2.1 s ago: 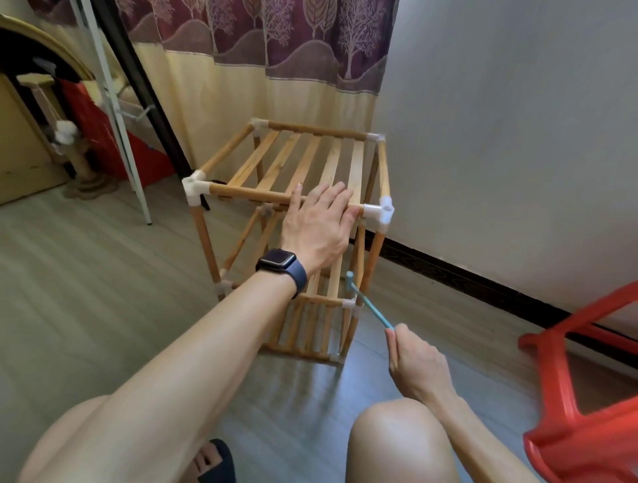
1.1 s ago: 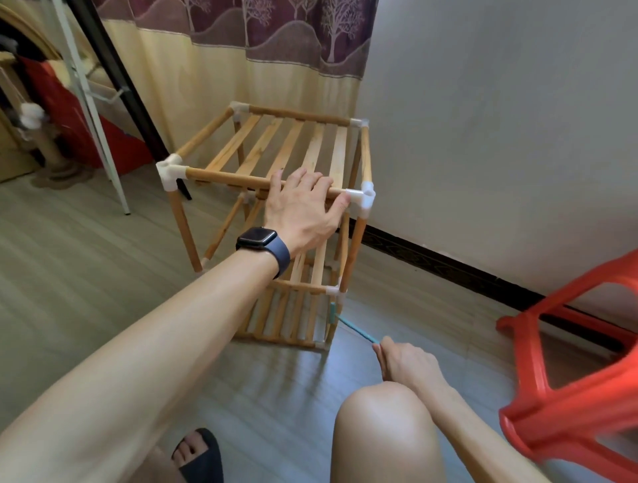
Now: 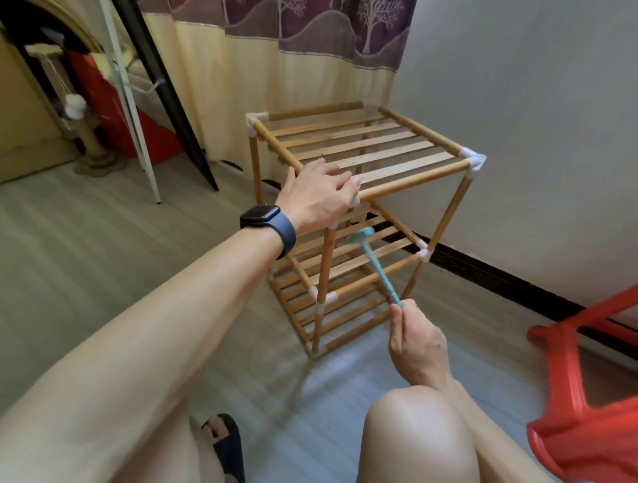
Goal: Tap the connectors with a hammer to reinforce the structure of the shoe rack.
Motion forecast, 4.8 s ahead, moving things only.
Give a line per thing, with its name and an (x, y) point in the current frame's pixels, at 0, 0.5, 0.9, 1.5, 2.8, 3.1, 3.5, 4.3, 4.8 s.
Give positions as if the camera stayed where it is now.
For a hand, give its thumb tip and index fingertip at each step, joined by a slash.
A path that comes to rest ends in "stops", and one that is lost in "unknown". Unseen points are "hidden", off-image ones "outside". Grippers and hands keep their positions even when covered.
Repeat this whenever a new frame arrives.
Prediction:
wooden shoe rack: (349, 227) (353, 229) (340, 221) (344, 213) (345, 210) (343, 209) (335, 212) (318, 205) (312, 207)
small light blue hammer: (380, 269) (370, 287) (380, 296) (414, 282) (414, 281) (428, 243) (405, 309) (403, 271) (424, 264)
left hand: (353, 178)/(354, 178) (371, 191)/(352, 177) (331, 182)/(327, 179) (390, 197)/(378, 157) (391, 201)/(378, 162) (390, 202)/(377, 162) (356, 184)/(344, 168) (367, 172)/(355, 173) (364, 174)/(352, 177)
right hand: (392, 306)/(395, 323) (385, 317)/(391, 332) (400, 317)/(411, 333) (433, 299)/(438, 317) (420, 294)/(411, 317) (438, 275)/(425, 295) (423, 319)/(426, 336) (416, 294)/(415, 312) (417, 295)/(415, 310)

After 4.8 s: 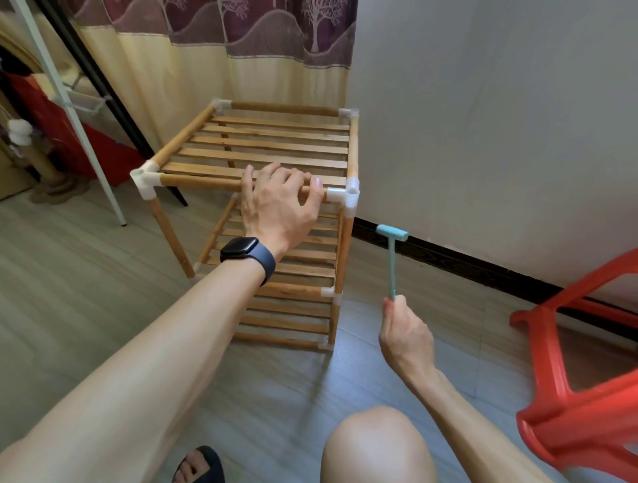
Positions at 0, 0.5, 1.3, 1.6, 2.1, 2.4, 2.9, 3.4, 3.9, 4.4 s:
wooden shoe rack: (264, 221) (265, 223) (272, 216) (293, 227) (325, 280) (305, 311) (297, 311) (302, 315) stops
small light blue hammer: (393, 267) (369, 349) (361, 256) (392, 238) (428, 211) (386, 226) (386, 227) (375, 261) (390, 220) (370, 256)
left hand: (315, 181)/(306, 184) (321, 235)/(298, 182) (189, 264)/(196, 269) (207, 265)/(218, 274) (244, 245)/(250, 262) (228, 279)/(238, 293) (291, 296)/(271, 258) (261, 308)/(241, 266) stops
right hand: (388, 301)/(388, 316) (388, 363)/(390, 376) (360, 278)/(344, 291) (391, 257)/(373, 265) (435, 235)/(417, 247) (398, 243)/(387, 254) (395, 248)/(388, 270) (392, 272)/(399, 291) (403, 249)/(401, 269) (385, 269)/(392, 285)

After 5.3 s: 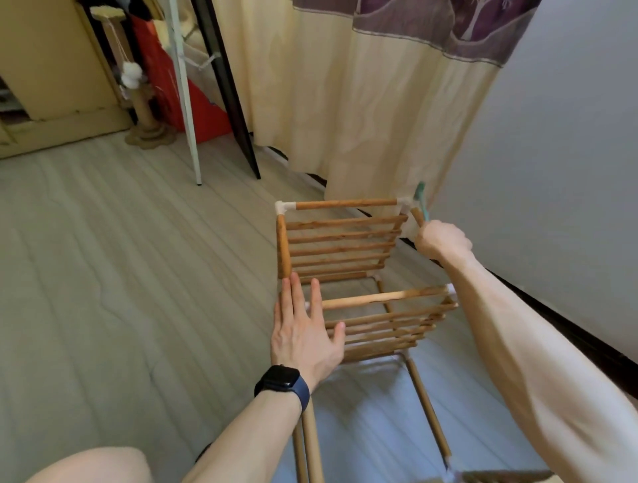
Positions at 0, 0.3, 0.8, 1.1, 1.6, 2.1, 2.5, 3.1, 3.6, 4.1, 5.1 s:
wooden shoe rack: (369, 334) (369, 332) (369, 330) (365, 333) (363, 329) (361, 325) (359, 338) (373, 363) (377, 357) (363, 354) (380, 344)
small light blue hammer: (424, 207) (416, 205) (398, 190) (311, 172) (292, 147) (299, 205) (333, 253) (346, 287) (295, 312) (429, 275) outside
left hand: (342, 319)/(312, 273) (344, 319)/(313, 272) (346, 319)/(317, 271) (341, 327)/(315, 276) (336, 326)/(313, 278) (333, 329)/(312, 281) (315, 311)/(279, 280) (312, 374)/(289, 344) (312, 377)/(290, 344) (304, 364)/(269, 303) (325, 330)/(318, 291)
right hand: (433, 223)/(434, 230) (428, 221)/(426, 225) (407, 208)/(408, 220) (333, 194)/(337, 211) (306, 185)/(308, 200) (317, 227)/(319, 233) (351, 273)/(360, 293) (342, 348)/(350, 361) (334, 348)/(343, 363) (458, 314)/(458, 349) outside

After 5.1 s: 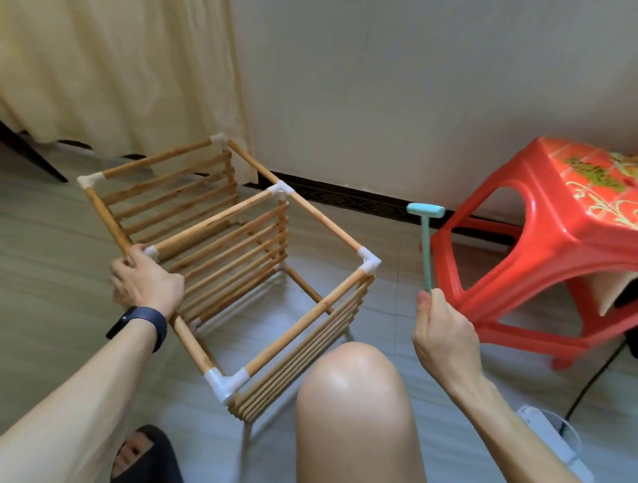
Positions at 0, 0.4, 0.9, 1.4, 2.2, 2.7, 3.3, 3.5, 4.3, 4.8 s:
wooden shoe rack: (227, 267) (220, 266) (230, 260) (226, 263) (222, 268) (218, 222) (207, 237) (217, 238) (220, 237) (239, 223)
small light blue hammer: (427, 253) (406, 275) (405, 267) (406, 263) (403, 277) (409, 250) (377, 266) (378, 276) (397, 258) (392, 271)
left hand: (167, 278)/(145, 249) (369, 301)/(357, 228) (371, 278)/(357, 247) (369, 277)/(356, 246) (369, 280)/(357, 249) (345, 194)/(328, 180) (292, 277)/(288, 274) (323, 260)/(322, 253) (325, 272)/(341, 228) (339, 256)/(369, 221)
right hand: (423, 294)/(428, 315) (425, 306)/(430, 326) (426, 298)/(427, 318) (419, 294)/(425, 311) (421, 306)/(424, 325) (421, 283)/(425, 301) (393, 301)/(402, 325) (396, 309)/(405, 332) (415, 299)/(419, 324) (408, 306)/(411, 330)

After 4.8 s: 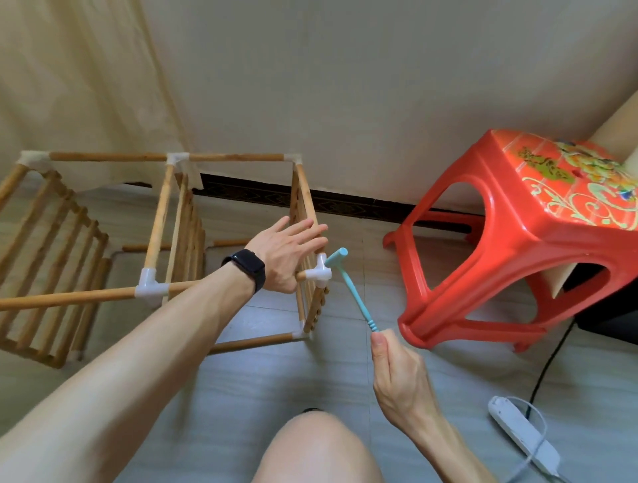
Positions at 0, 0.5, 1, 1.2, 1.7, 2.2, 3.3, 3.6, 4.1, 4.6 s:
wooden shoe rack: (171, 254) (173, 255) (172, 253) (170, 252) (174, 257) (162, 268) (206, 270) (199, 252) (206, 280) (219, 275)
small light blue hammer: (355, 295) (354, 282) (347, 287) (374, 263) (357, 284) (264, 234) (283, 283) (268, 255) (269, 248) (291, 243)
left hand: (296, 277)/(326, 234) (301, 271)/(325, 229) (302, 270)/(324, 228) (302, 269)/(323, 228) (300, 273)/(313, 221) (163, 284)/(154, 282) (208, 203)/(198, 159) (244, 295)/(229, 270) (230, 317)/(211, 261) (212, 320)/(234, 253)
right hand: (376, 335)/(382, 360) (369, 313)/(377, 333) (364, 312)/(372, 332) (367, 308)/(372, 327) (371, 317)/(376, 335) (282, 269)/(275, 283) (317, 307)/(310, 322) (295, 282)/(294, 299) (295, 274)/(292, 292) (317, 266)/(312, 289)

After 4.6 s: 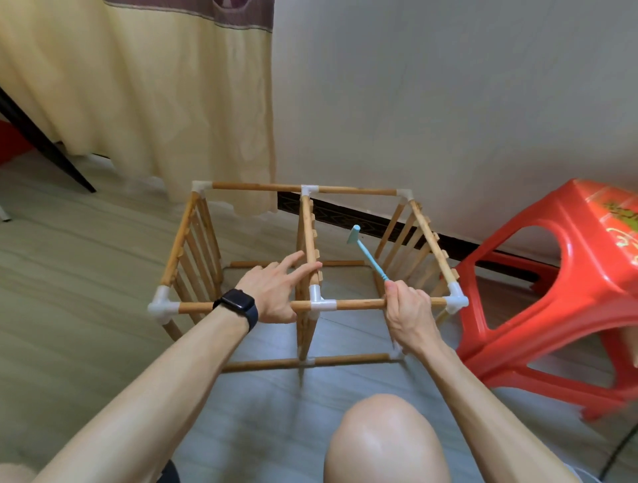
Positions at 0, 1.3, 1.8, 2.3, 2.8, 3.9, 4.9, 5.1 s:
wooden shoe rack: (307, 274) (312, 272) (309, 279) (321, 268) (309, 270) (312, 266) (299, 290) (285, 290)
small light blue hammer: (371, 257) (366, 299) (415, 299) (509, 333) (497, 338) (537, 324) (499, 308) (488, 283)
left hand: (295, 311)/(322, 257) (305, 305)/(326, 258) (298, 311)/(323, 261) (397, 302)/(396, 295) (424, 331)/(458, 272) (437, 321)/(448, 271) (442, 297)/(427, 251) (437, 259)/(395, 216)
right hand: (392, 281)/(385, 301) (390, 332)/(398, 355) (436, 337)/(437, 367) (525, 373)/(510, 403) (520, 385)/(503, 413) (541, 376)/(525, 398) (513, 348)/(496, 369) (500, 321)/(493, 347)

